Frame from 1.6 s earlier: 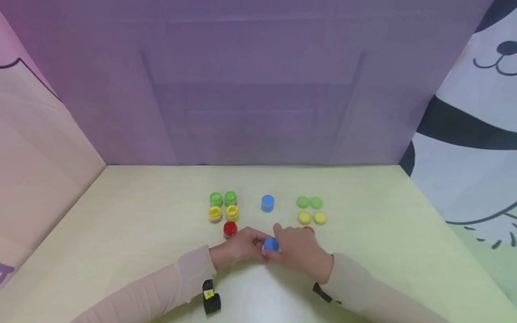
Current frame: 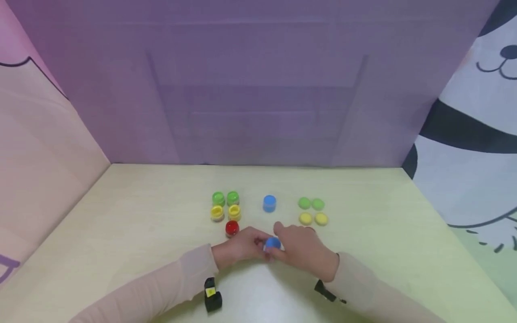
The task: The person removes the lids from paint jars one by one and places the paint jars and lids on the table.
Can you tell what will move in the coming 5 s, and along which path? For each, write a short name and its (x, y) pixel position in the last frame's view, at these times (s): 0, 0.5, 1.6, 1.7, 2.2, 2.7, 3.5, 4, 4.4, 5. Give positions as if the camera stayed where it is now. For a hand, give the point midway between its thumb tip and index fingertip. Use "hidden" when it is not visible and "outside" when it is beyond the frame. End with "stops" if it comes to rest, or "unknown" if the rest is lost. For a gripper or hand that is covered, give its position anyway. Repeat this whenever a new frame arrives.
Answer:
blue paint jar: (271, 249) (270, 249) (272, 250) (271, 249) (272, 249) (264, 251) (237, 249) (220, 244) (212, 233) (216, 231)
blue jar lid: (273, 243) (272, 243) (274, 242) (276, 242) (297, 243) (315, 239) (327, 235) (325, 235) (325, 235) hidden
left hand: (277, 251) (276, 250) (277, 252) (278, 252) (279, 252) (270, 254) (244, 250) (226, 246) (218, 235) (222, 231)
right hand: (273, 244) (273, 245) (277, 245) (278, 245) (298, 245) (316, 241) (328, 235) (327, 236) (325, 234) (294, 219)

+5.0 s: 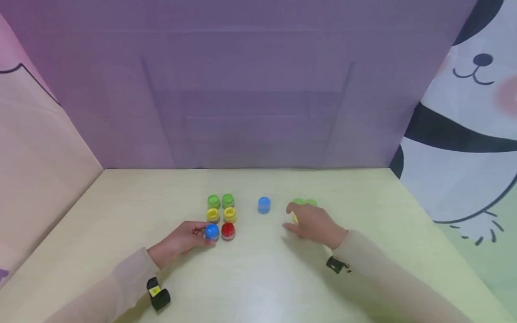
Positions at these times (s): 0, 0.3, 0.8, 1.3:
right hand: (288, 219) (273, 209) (265, 202) (265, 204)

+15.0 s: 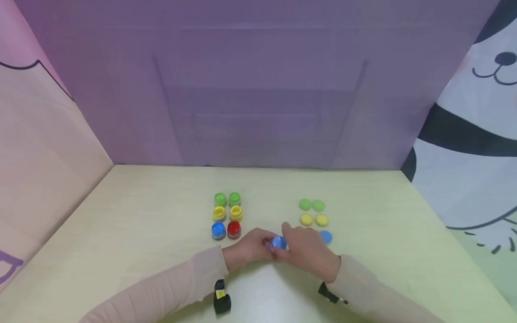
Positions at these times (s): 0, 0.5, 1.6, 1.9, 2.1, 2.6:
right hand: (280, 245) (279, 247) (281, 246) (280, 244) (280, 242) (287, 236)

